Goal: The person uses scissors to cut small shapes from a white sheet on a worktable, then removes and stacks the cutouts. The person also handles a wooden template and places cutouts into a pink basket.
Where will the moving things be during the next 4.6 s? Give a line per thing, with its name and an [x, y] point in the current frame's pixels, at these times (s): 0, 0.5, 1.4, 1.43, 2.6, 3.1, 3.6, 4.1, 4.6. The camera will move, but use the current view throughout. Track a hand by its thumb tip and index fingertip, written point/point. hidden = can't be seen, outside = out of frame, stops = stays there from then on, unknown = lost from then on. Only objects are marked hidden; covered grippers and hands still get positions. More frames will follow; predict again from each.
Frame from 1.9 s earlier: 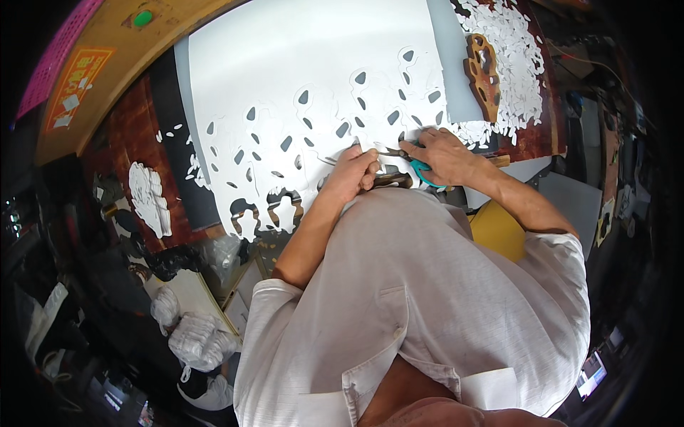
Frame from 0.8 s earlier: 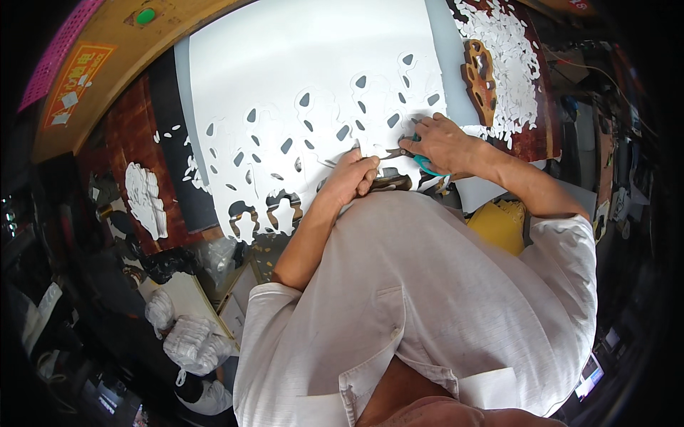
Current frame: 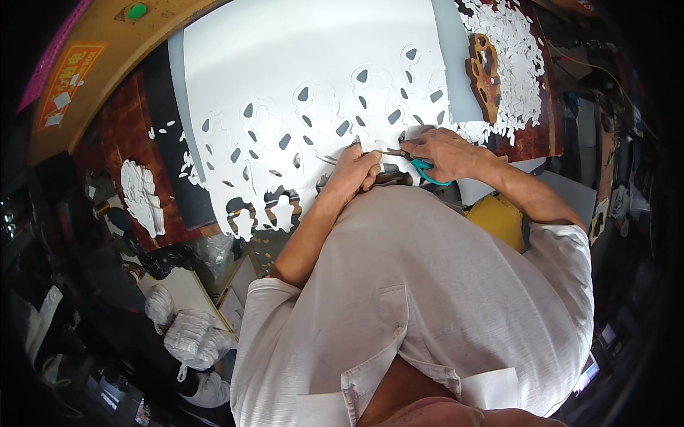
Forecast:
right hand: [428, 170]/[408, 147] [420, 172]/[404, 145] [418, 170]/[403, 146] [418, 170]/[404, 147] [416, 171]/[402, 147] [417, 174]/[402, 148] [415, 174]/[401, 148] [413, 174]/[402, 147] [410, 172]/[399, 145]

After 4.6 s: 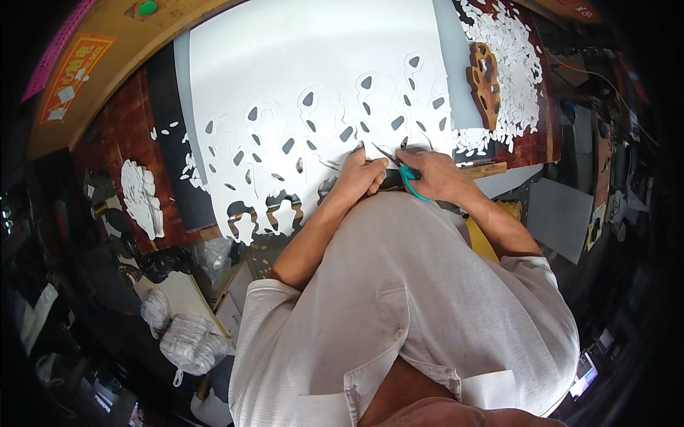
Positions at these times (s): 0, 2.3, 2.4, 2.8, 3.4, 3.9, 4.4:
bunch of white perforated cutouts: [220, 159] [220, 159] [220, 159] [220, 159] [202, 159] [182, 161] outside
left hand: [388, 160]/[384, 165] [382, 148]/[380, 147] [381, 146]/[379, 153] [310, 171]/[311, 168] [230, 177]/[240, 185] [228, 165]/[239, 167] [217, 175]/[218, 179]

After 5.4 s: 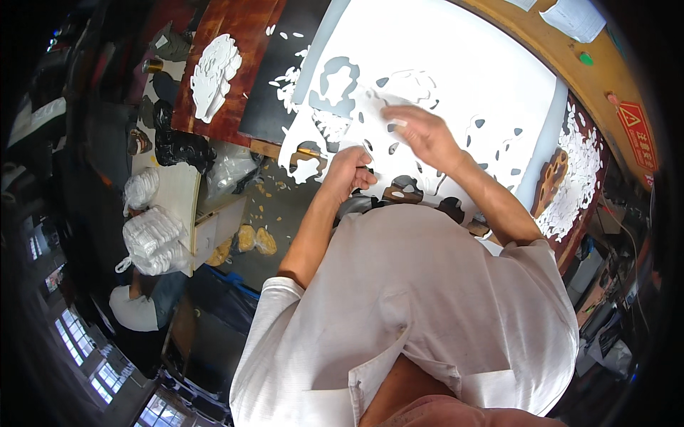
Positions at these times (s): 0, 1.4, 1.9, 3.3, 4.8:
bunch of white perforated cutouts: [398, 107] [380, 127] [404, 65] [438, 67] [409, 76]
left hand: [361, 149]/[366, 159] [383, 153]/[383, 170] [380, 143]/[375, 164] [386, 66]/[381, 79] [371, 62]/[369, 76]
right hand: [396, 130]/[390, 119] [385, 168]/[371, 143] [407, 34]/[409, 41] [463, 48]/[451, 54] [394, 78]/[396, 76]

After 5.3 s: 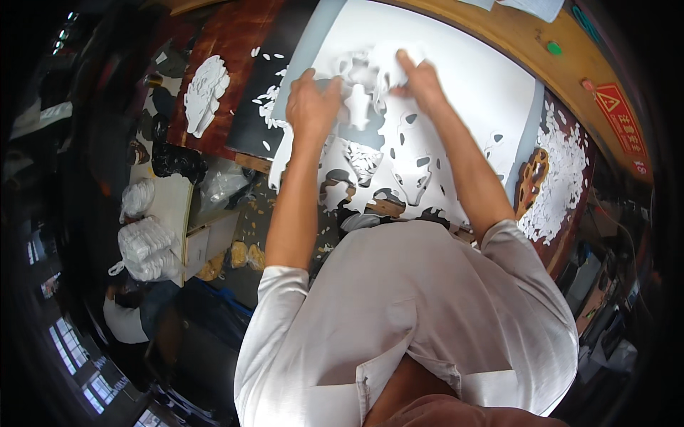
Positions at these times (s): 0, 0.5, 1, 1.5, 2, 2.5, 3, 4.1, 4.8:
bunch of white perforated cutouts: [383, 66] [414, 133] [411, 136] [486, 39] [472, 50] [423, 100] [443, 81] [454, 159] [462, 166]
left hand: [338, 78]/[328, 88] [401, 184]/[405, 194] [392, 182]/[395, 190] [392, 181]/[397, 192] [422, 120]/[408, 117] [414, 111]/[413, 117] [392, 109]/[384, 116] [433, 191]/[427, 194] [432, 210]/[427, 206]
right hand: [400, 51]/[400, 64] [434, 157]/[411, 146] [425, 159]/[423, 144] [511, 31]/[506, 33] [500, 43]/[488, 43] [428, 114]/[425, 117] [470, 84]/[471, 92] [457, 212]/[453, 185] [470, 200]/[468, 183]

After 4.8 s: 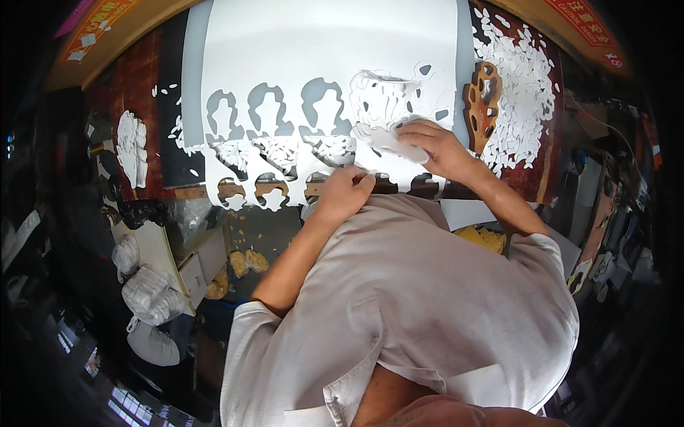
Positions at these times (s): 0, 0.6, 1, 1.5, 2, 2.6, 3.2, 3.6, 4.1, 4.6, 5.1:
bunch of white perforated cutouts: [387, 115] [384, 108] [384, 115] [394, 115] [394, 116] [397, 118] outside [296, 43] [242, 138] [158, 157] [125, 147]
left hand: [370, 174]/[366, 171] [401, 172]/[399, 181] [407, 181]/[407, 188] [399, 178]/[398, 189] [399, 173]/[396, 178] [400, 175]/[395, 185] [369, 168]/[365, 169] [352, 151]/[353, 151] [261, 130]/[271, 115] [175, 171]/[182, 166] [151, 160]/[129, 158]
right hand: [410, 149]/[399, 133] [408, 157]/[398, 136] [422, 172]/[398, 146] [411, 169]/[405, 153] [408, 170]/[400, 158] [410, 160]/[397, 148] outside [328, 29]/[322, 21] [309, 110]/[305, 113] [166, 121]/[172, 116] [156, 117]/[161, 116]

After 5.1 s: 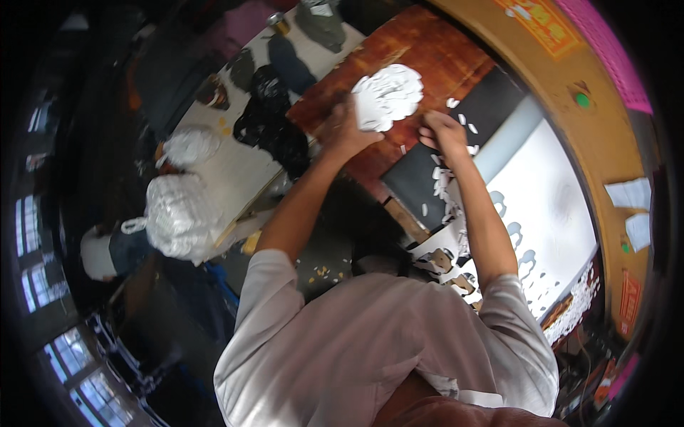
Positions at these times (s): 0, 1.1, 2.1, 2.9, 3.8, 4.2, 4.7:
bunch of white perforated cutouts: [387, 96] [349, 159] [232, 186] [238, 174] stops
stack of white cutouts: [385, 100] [350, 162] [233, 190] [235, 175] stops
single white perforated cutout: [556, 208] [556, 208] hidden hidden [562, 220] [543, 287] [525, 283]
left hand: [377, 133]/[351, 96] [333, 165]/[349, 169] [232, 200]/[237, 196] [268, 187]/[264, 183] [503, 290]/[496, 290] [504, 298]/[494, 293] [512, 295]/[503, 291]
right hand: [427, 116]/[423, 117] [361, 130]/[376, 124] [247, 141]/[237, 159] [343, 224]/[340, 218] [554, 233]/[559, 234] [532, 304]/[530, 301] [524, 319]/[525, 316]

